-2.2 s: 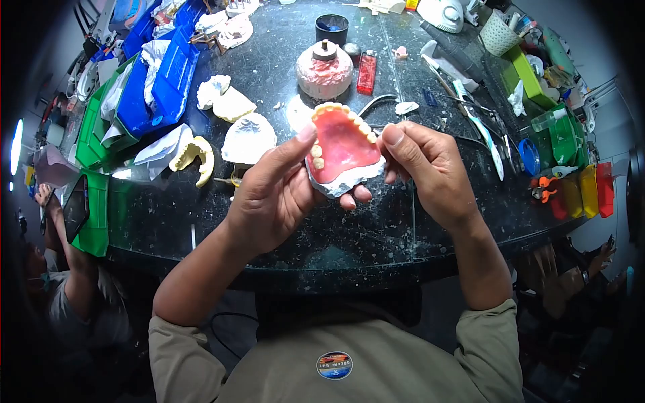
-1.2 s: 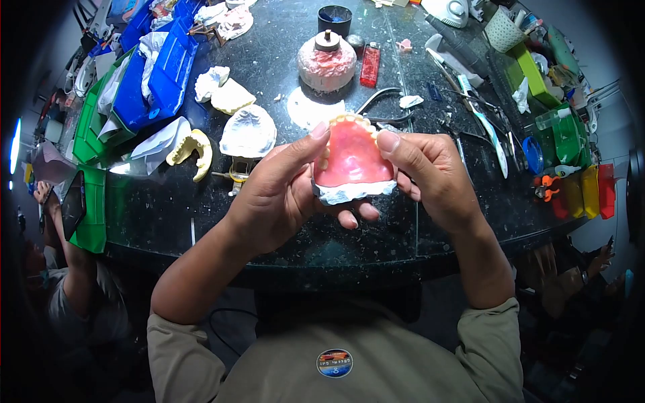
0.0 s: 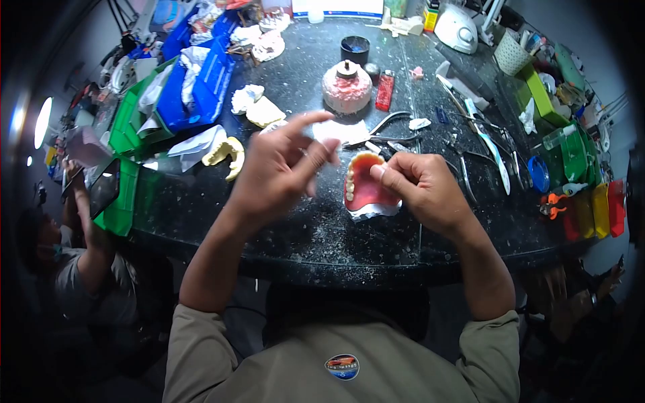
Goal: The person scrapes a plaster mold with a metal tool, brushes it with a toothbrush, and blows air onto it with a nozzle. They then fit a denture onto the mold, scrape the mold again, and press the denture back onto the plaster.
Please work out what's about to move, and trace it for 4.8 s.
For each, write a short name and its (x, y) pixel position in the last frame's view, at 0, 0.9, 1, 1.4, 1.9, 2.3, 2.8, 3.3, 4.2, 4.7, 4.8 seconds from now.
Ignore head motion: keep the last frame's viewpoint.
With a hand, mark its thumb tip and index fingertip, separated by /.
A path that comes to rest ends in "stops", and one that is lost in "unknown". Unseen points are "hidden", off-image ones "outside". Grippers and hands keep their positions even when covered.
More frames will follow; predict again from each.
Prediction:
white folded paper: (197, 146) (197, 146) (200, 148) (203, 143) (168, 198) (137, 305) (208, 363) (211, 334) (406, 327) (496, 294) (509, 287)
left hand: (331, 142)/(335, 125) (183, 157)/(181, 133) (181, 153)/(179, 135) (179, 146)/(180, 134) (142, 196)/(136, 181) (119, 307)/(115, 292) (205, 359)/(205, 355) (198, 321)/(196, 320) (345, 246)/(341, 229) (314, 227)/(306, 213) (299, 224)/(291, 211)
right hand: (374, 173)/(385, 191) (452, 142)/(464, 128) (460, 142)/(473, 130) (470, 139)/(480, 127) (485, 130)/(493, 123) (494, 121)/(500, 112) (478, 309)/(474, 316) (437, 337)/(439, 337) (427, 264)/(432, 250) (495, 263)/(493, 252) (516, 283)/(516, 276)

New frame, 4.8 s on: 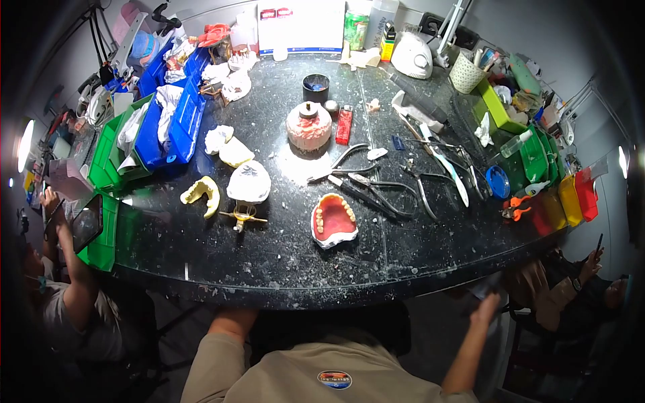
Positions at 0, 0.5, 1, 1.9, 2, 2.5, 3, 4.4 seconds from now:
pink denture on plaster mold: (334, 220) (334, 220) (334, 220) (306, 166) (292, 158) (252, 144) (241, 134) (302, 188)
white folded paper: (486, 289) (547, 288) (546, 288) hidden hidden hidden hidden hidden
round wax-covered alcohol lamp: (308, 126) (308, 126) (308, 126) (308, 126) (308, 126) (308, 126) (307, 127) (317, 156)
pliers with curved dark handles: (339, 165) (339, 165) (339, 165) (339, 165) (339, 165) (337, 168) hidden (372, 145)
steel pliers with dark handles: (380, 186) (380, 186) (380, 186) (359, 183) (353, 181) hidden hidden (391, 166)
black-handled hand tool: (363, 195) (363, 195) (363, 195) (354, 191) (350, 188) hidden hidden (406, 190)
left hand: (273, 255)/(264, 243) (294, 313)/(286, 289) (315, 260)/(320, 185) (312, 211)/(311, 144) (297, 198)/(291, 139) (262, 176)/(249, 129) (253, 166)/(242, 121) (291, 215)/(296, 171)
right hand: (491, 284)/(491, 278) (547, 291)/(545, 287) (547, 291)/(545, 288) (371, 200)/(375, 189) (353, 195)/(356, 178) (352, 173)/(352, 151) (326, 155)/(335, 121) (471, 100)/(469, 95)

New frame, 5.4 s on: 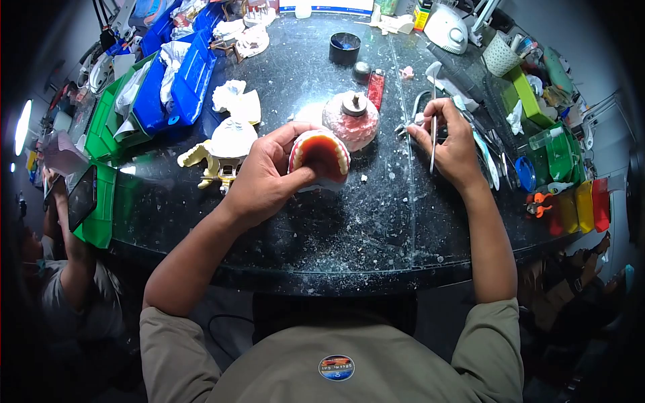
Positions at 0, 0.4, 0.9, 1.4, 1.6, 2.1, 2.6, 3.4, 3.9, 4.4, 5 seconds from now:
pink denture on plaster mold: (321, 159) (328, 174) (331, 182) (330, 182) (329, 182) (328, 182) (328, 181) (320, 157) (314, 144) (309, 142) (351, 170)
metal wax knife: (434, 126) (446, 131) (440, 132) (439, 133) (438, 133) (434, 139) (434, 140) hidden hidden (432, 141) (411, 138)
left hand: (325, 171)/(325, 133) (334, 190)/(334, 149) (337, 192)/(333, 156) (338, 192)/(331, 154) (337, 190)/(330, 153) (341, 196)/(330, 153) (333, 189)/(331, 155) (324, 174)/(320, 136) (317, 157)/(318, 128) (301, 142)/(316, 128) (302, 164)/(346, 155)
right hand: (412, 130)/(428, 116) (427, 115)/(429, 119) (421, 121)/(423, 122) (419, 122)/(422, 123) (419, 123)/(421, 123) (414, 127)/(416, 127) (411, 130)/(414, 128) unknown

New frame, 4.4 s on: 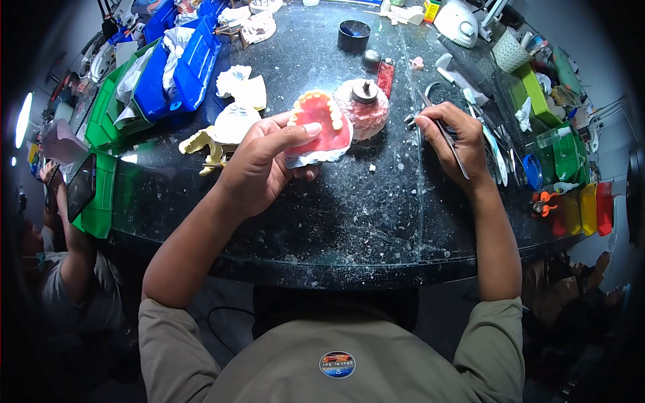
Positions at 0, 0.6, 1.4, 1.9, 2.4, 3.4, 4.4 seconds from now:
pink denture on plaster mold: (317, 128) (362, 159) (362, 159) (362, 164) (361, 158) (349, 146) (348, 146)
metal wax knife: (443, 133) (426, 127) (418, 139) (421, 138) (422, 130) (456, 118) (435, 139)
left hand: (309, 127)/(325, 114) (310, 150)/(356, 143) (327, 141)/(360, 153) (333, 146)/(361, 149) (331, 144)/(356, 138) (288, 125)/(332, 122) (295, 128)/(335, 122)
right hand: (421, 121)/(424, 119) (389, 199)/(401, 136) (389, 181)/(392, 154) (390, 182)/(395, 152) (394, 176)/(400, 137) (426, 124)/(434, 95) (422, 126)/(424, 114)

